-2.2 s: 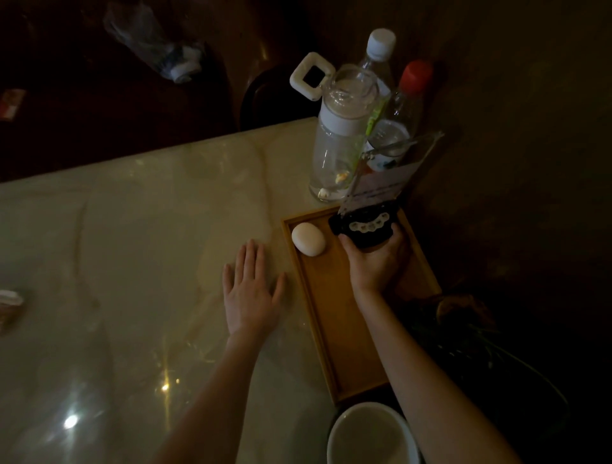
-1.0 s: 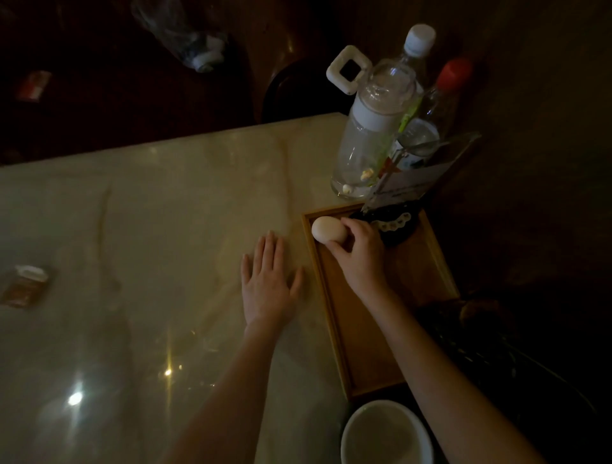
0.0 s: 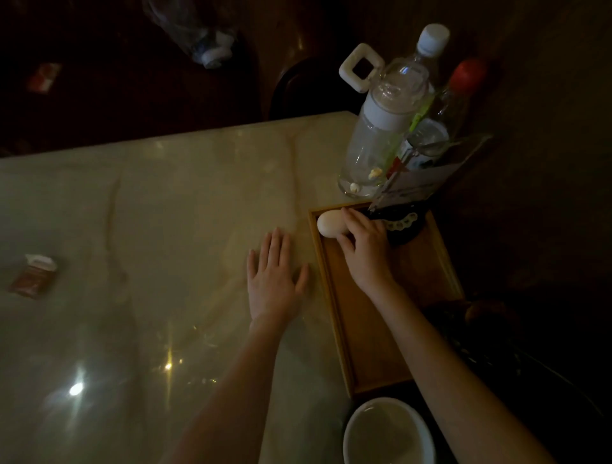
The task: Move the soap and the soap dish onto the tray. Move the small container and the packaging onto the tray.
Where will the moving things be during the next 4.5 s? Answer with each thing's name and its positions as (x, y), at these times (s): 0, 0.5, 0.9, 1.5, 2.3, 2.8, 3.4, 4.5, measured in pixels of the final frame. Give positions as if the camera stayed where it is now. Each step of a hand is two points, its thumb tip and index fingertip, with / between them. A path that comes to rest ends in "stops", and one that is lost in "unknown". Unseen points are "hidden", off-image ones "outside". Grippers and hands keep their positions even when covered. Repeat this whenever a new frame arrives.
small clear plastic container: hidden hidden outside outside outside outside outside (301, 267)
orange packet with white top: (33, 276) (33, 276) (33, 276) (32, 275) (31, 275) (36, 280) (51, 286) (366, 280)
left hand: (306, 264)/(284, 232) (306, 262)/(284, 232) (255, 294)/(258, 275) outside outside outside outside (319, 292)/(284, 253)
right hand: (341, 232)/(345, 205) (349, 242)/(350, 226) (313, 278)/(305, 272) (95, 287)/(94, 272) (13, 283)/(46, 246) (26, 294)/(42, 262) (43, 304)/(67, 263) (370, 287)/(390, 263)

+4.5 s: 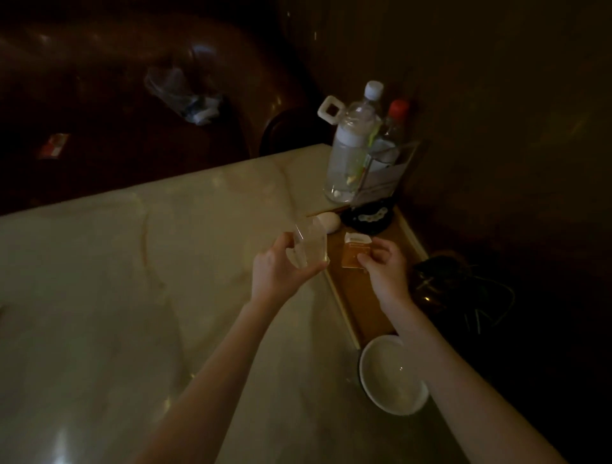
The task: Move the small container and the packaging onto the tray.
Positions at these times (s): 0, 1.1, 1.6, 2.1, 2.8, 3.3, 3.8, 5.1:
small clear plastic container: (310, 243) (341, 239) (339, 241) (340, 240) (340, 240) (340, 240) (340, 240) (336, 233)
orange packet with white top: (357, 251) (371, 253) (369, 251) (372, 249) (393, 238) stops
left hand: (325, 258)/(296, 237) (353, 246)/(327, 250) (348, 254)/(324, 242) (310, 270)/(291, 250) stops
right hand: (360, 255)/(372, 237) (371, 254)/(377, 245) (373, 256)/(377, 245) (350, 269)/(361, 250) (371, 250)/(397, 238) (371, 247)/(398, 237) (338, 261)/(352, 236) (327, 247)/(342, 236)

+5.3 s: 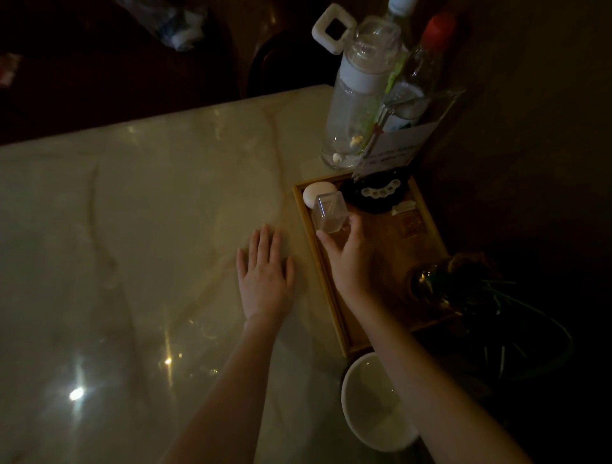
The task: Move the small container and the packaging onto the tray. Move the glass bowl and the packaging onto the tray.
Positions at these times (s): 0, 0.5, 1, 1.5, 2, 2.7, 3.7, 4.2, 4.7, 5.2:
orange packet with white top: hidden hidden outside outside outside outside outside (58, 289) (292, 259) (352, 255)
amber glass bowl: hidden hidden outside outside outside outside outside outside (212, 318) (319, 314)
left hand: (291, 257)/(275, 230) (287, 274)/(276, 259) (224, 321)/(223, 293) outside outside outside outside outside (242, 376)/(192, 306) (336, 357)/(309, 296)
right hand: (318, 230)/(339, 214) (336, 258)/(336, 242) (267, 295)/(259, 270) (19, 333)/(18, 290) outside outside outside (53, 288)/(71, 271) (294, 264)/(305, 240) (359, 252)/(360, 242)

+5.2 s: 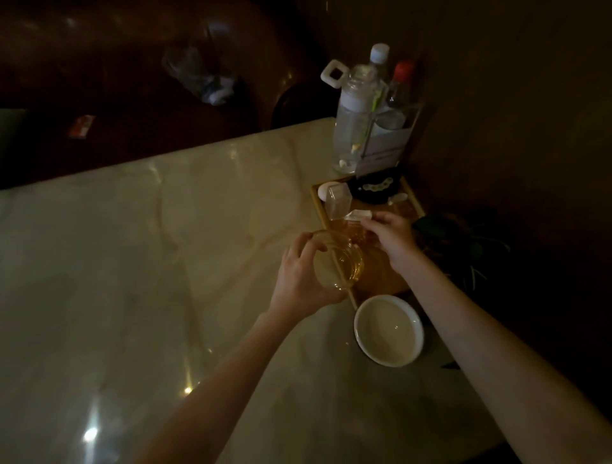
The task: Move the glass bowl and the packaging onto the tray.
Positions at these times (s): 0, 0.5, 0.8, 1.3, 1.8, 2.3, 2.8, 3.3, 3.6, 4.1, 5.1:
amber glass bowl: (334, 261) (365, 261) (370, 265) (363, 262) (363, 264) (361, 262) (372, 260) stops
left hand: (348, 291)/(326, 248) (371, 292)/(356, 242) (376, 294)/(363, 246) (374, 296)/(359, 242) (340, 289)/(319, 244) (321, 282)/(302, 253) stops
right hand: (362, 220)/(362, 214) (367, 219)/(373, 215) (367, 223)/(372, 217) (369, 222)/(377, 211) (368, 249)/(382, 226) (342, 276)/(384, 232) (352, 277)/(394, 228) (356, 279)/(394, 226) (357, 281)/(393, 229) (362, 256)/(387, 229) (341, 229)/(358, 218)

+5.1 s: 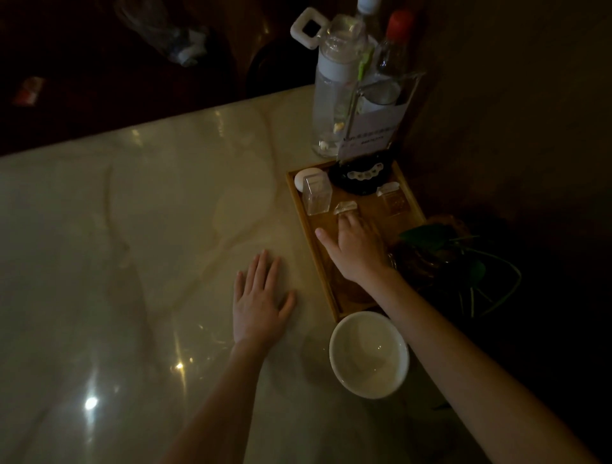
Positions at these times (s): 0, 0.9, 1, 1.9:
left hand: (294, 289)/(274, 253) (294, 289)/(275, 254) (293, 289)/(274, 254) (268, 271)/(257, 246)
right hand: (318, 229)/(340, 213) (317, 231)/(337, 206) (316, 231)/(337, 207) (306, 260)/(293, 247)

